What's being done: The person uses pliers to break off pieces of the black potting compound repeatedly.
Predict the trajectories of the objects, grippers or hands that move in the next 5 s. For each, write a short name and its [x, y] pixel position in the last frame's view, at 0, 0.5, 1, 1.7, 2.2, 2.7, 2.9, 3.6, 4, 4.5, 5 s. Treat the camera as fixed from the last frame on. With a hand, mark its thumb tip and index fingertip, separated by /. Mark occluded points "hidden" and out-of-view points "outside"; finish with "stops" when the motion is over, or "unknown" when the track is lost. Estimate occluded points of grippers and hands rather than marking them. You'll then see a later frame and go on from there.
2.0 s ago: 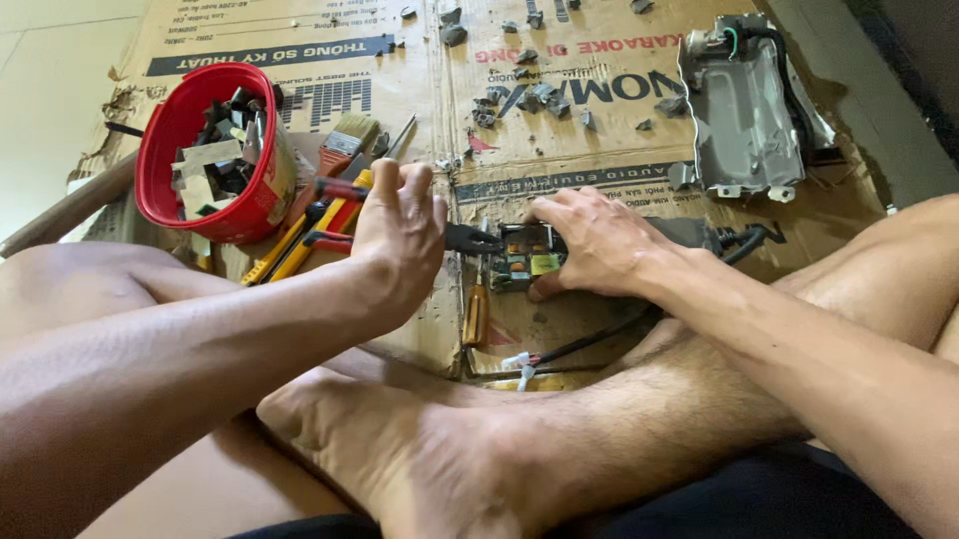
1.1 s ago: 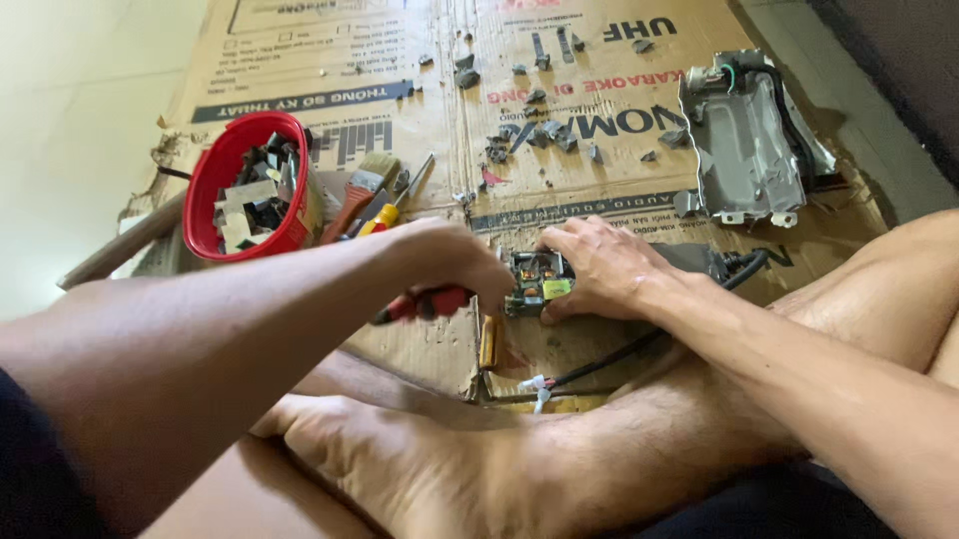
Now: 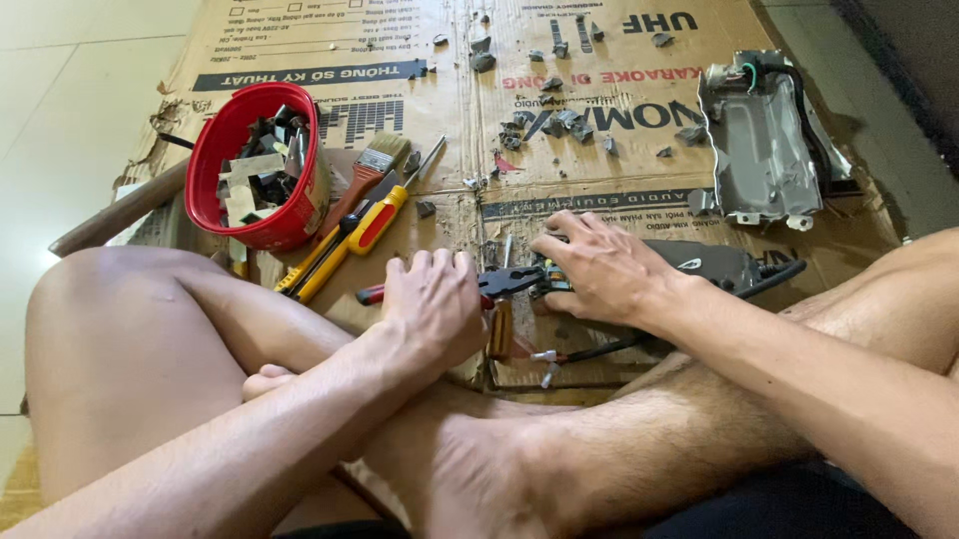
red and black pliers: [472, 286] [505, 307] [421, 262] [443, 252] [433, 245] [469, 245] [461, 253] [464, 264] [465, 266] [462, 266] [447, 246]
left hand: [460, 301]/[456, 278] [529, 317]/[489, 305] [425, 279]/[401, 269] [441, 290]/[424, 257] [419, 269]/[413, 254] [453, 273]/[446, 253] [449, 275]/[437, 259] [449, 288]/[441, 277] [447, 287]/[441, 282] [445, 287]/[443, 280] [430, 269]/[425, 252]
right hand: [546, 297]/[533, 246] [567, 304]/[541, 262] [538, 259]/[542, 255] [554, 251]/[541, 248] [533, 291]/[534, 272] [540, 322]/[544, 263] [564, 310]/[551, 270] [548, 264]/[547, 261] [558, 265]/[540, 254] [561, 311]/[542, 256] [543, 298]/[548, 235]

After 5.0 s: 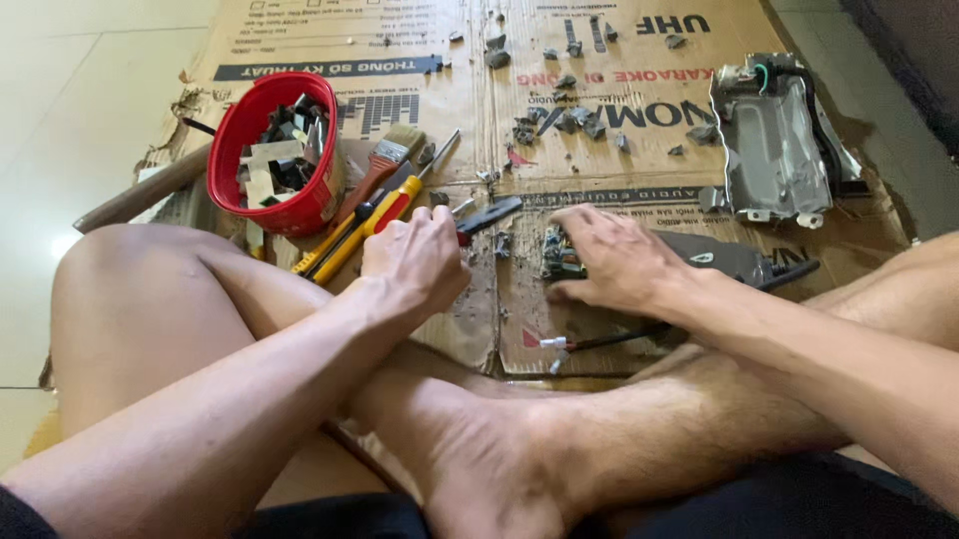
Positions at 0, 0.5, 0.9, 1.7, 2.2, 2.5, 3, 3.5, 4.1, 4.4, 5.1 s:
red and black pliers: [458, 235] [473, 252] [471, 264] [473, 294] [461, 259] [466, 255] [460, 259] [464, 251] [463, 272] [463, 284] [476, 245]
left hand: [442, 257]/[437, 241] [467, 262]/[468, 243] [464, 275]/[457, 251] [507, 304]/[493, 313] [485, 261]/[480, 267] [452, 273]/[440, 276] [463, 265]/[450, 248] [475, 269]/[474, 238] [503, 280]/[480, 281] [499, 293]/[482, 301] [462, 251]/[468, 228]
right hand: [552, 288]/[559, 227] [565, 297]/[582, 236] [560, 299]/[580, 234] [567, 298]/[575, 233] [559, 290]/[548, 231] [565, 299]/[541, 252] [569, 291]/[564, 222] [556, 301]/[576, 237] [562, 300]/[581, 241] stops

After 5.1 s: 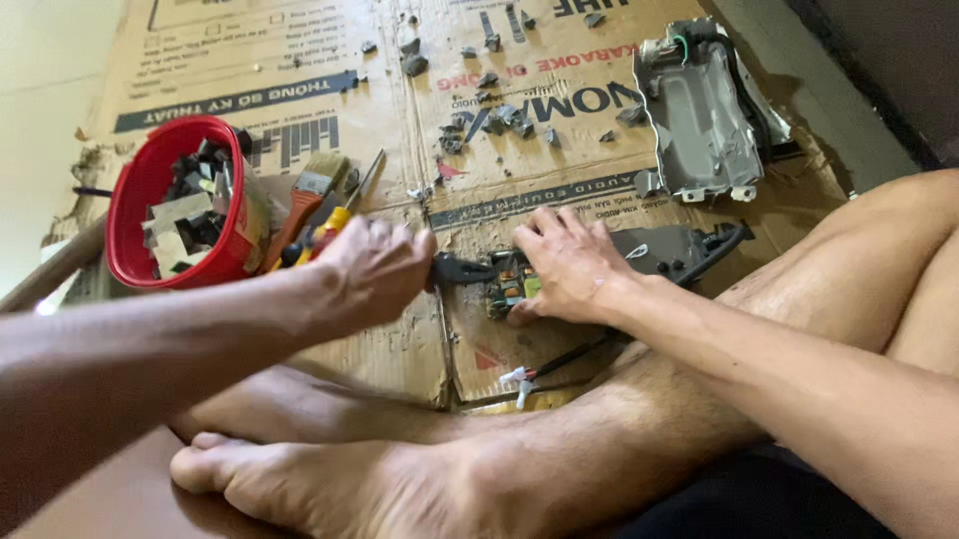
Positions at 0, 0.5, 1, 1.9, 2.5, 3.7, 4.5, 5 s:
red and black pliers: [420, 266] [416, 266] [426, 316] [471, 300] [490, 287] [400, 268] [385, 264] [385, 264]
circuit board in black potting compound with cable: [593, 269] [594, 269] [592, 264] [599, 258] [596, 248] [580, 255] stops
small amber-handled screwdriver: [368, 251] [368, 251] [368, 251] [368, 251] [368, 251] [368, 251] [321, 273] [353, 297]
left hand: [406, 275]/[409, 249] [396, 284]/[402, 257] [477, 315]/[449, 313] [483, 259]/[468, 289] [491, 218]/[494, 258] [390, 204]/[405, 233] [348, 263]/[342, 266] [376, 295]/[361, 302]
right hand: [516, 316]/[518, 245] [511, 320]/[523, 246] [519, 313]/[521, 245] [520, 292]/[529, 237] [531, 251]/[526, 253] [427, 245]/[424, 238] [480, 264]/[513, 230] [490, 291]/[513, 225]

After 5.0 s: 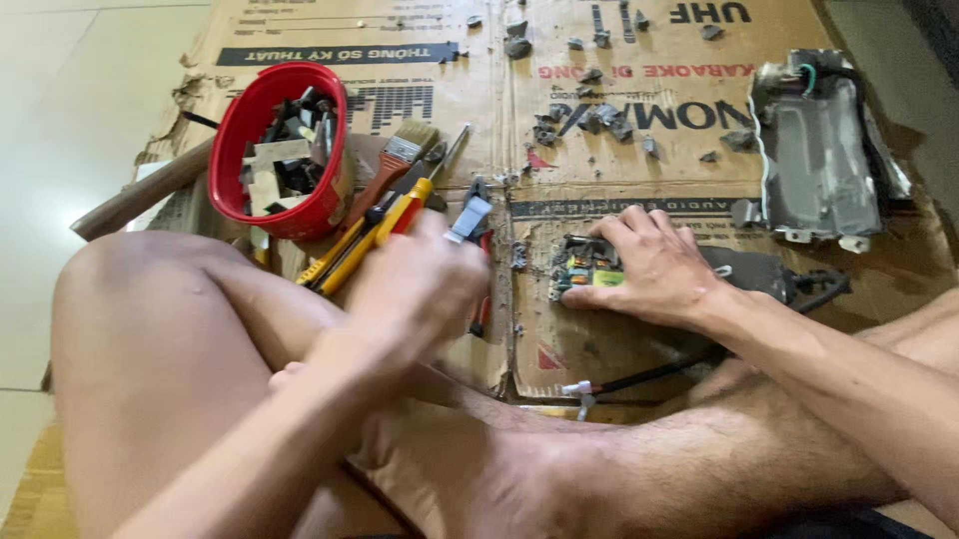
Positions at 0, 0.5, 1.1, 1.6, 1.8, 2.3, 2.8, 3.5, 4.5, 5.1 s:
small amber-handled screwdriver: [442, 277] hidden hidden [552, 294] [548, 276] [550, 283] [549, 287] [549, 272] [545, 290] [537, 278]
left hand: [458, 278]/[437, 281] [536, 303]/[545, 306] [531, 283]/[533, 292] [549, 324]/[553, 299] [541, 298]/[543, 269] [541, 315]/[543, 277] [538, 328]/[556, 282] [544, 297]/[552, 260] [537, 323]/[556, 291] [527, 296]/[539, 300]
right hand: [562, 295]/[593, 232] [573, 291]/[589, 235] [575, 290]/[588, 234] [572, 292]/[595, 237] [576, 292]/[589, 236] [573, 284]/[594, 232] [576, 290]/[592, 233] [581, 285]/[593, 232] [576, 291]/[594, 235] [576, 303]/[592, 236]

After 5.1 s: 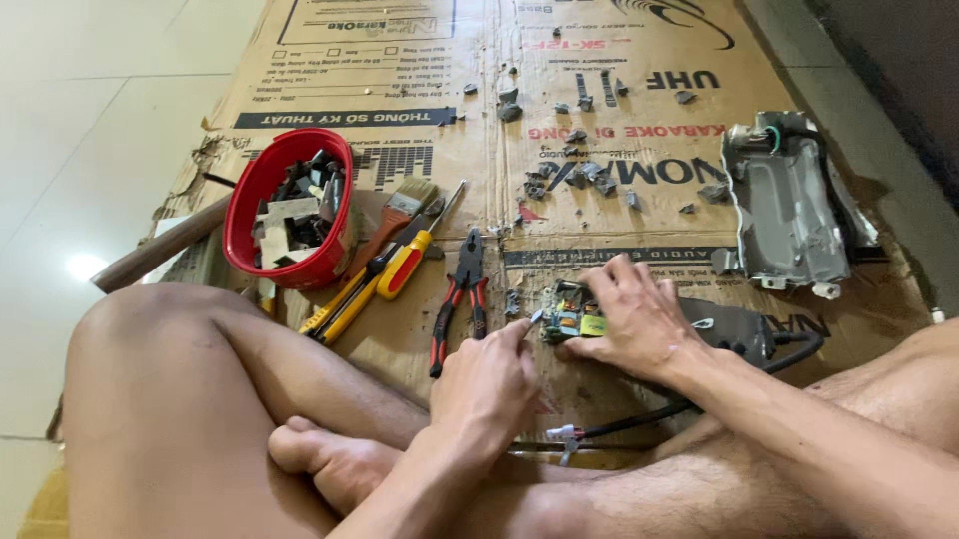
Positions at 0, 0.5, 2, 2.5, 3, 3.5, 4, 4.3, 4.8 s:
small amber-handled screwdriver: [524, 329] [525, 331] [547, 321] [527, 339] [512, 323] [536, 338] [537, 339] [498, 323] [564, 342]
left hand: [518, 344]/[531, 347] [526, 366]/[529, 346] [558, 327]/[559, 314] [534, 352]/[540, 337] [532, 329]/[547, 326] [541, 344]/[553, 331] [570, 358]/[569, 333] [523, 334]/[544, 317] [568, 345]/[565, 329]
right hand: [568, 349]/[581, 285] [568, 344]/[583, 282] [593, 342]/[587, 284] [557, 365]/[566, 300] [542, 368]/[561, 299] [559, 351]/[565, 298] [589, 353]/[580, 292] [564, 359]/[572, 291] [591, 349]/[585, 293]

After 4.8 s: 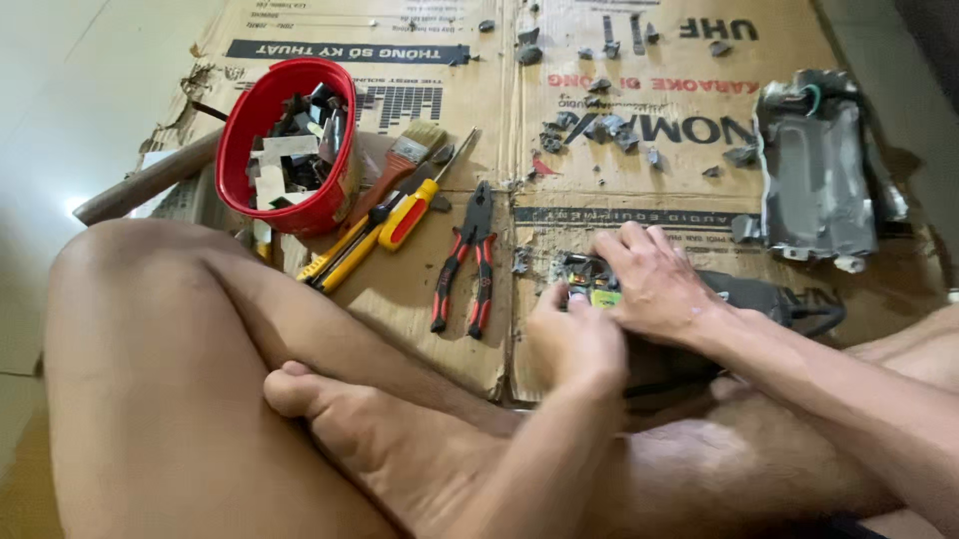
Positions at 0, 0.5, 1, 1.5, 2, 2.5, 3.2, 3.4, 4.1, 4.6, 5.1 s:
circuit board in black potting compound with cable: [668, 295] [667, 299] [664, 300] [662, 300] [663, 302] [672, 300] [670, 294] [664, 295] [674, 275] [679, 294] [690, 291]
small amber-handled screwdriver: [572, 304] [517, 272] [535, 252] [541, 251] [561, 264] [564, 294] [515, 291] [512, 304] [454, 319] stops
wooden-handled paintbrush: [397, 165] [397, 165] [397, 165] [397, 165] [397, 165] [397, 165] [397, 165] [397, 165] [397, 165] [405, 171] [528, 297]
yellow and red screwdriver: [427, 190] [427, 190] [427, 190] [427, 190] [427, 190] [427, 190] [427, 190] [427, 190] [427, 190] [438, 209] [452, 213]
left hand: [578, 307]/[574, 291] [530, 274]/[542, 275] [546, 247]/[537, 259] [547, 237]/[544, 252] [581, 252]/[571, 273] [575, 303]/[572, 297] [528, 301]/[529, 291] [537, 314]/[551, 309] [430, 235]/[411, 214] [397, 189]/[384, 197] [517, 309]/[494, 331]
right hand: [599, 313]/[597, 256] [562, 318]/[595, 259] [555, 323]/[597, 262] [557, 323]/[596, 262] [557, 323]/[594, 268] [570, 312]/[597, 262] [565, 270]/[599, 254] [592, 328]/[598, 244] [613, 309]/[643, 232] [631, 340]/[642, 265] [643, 333]/[648, 250]

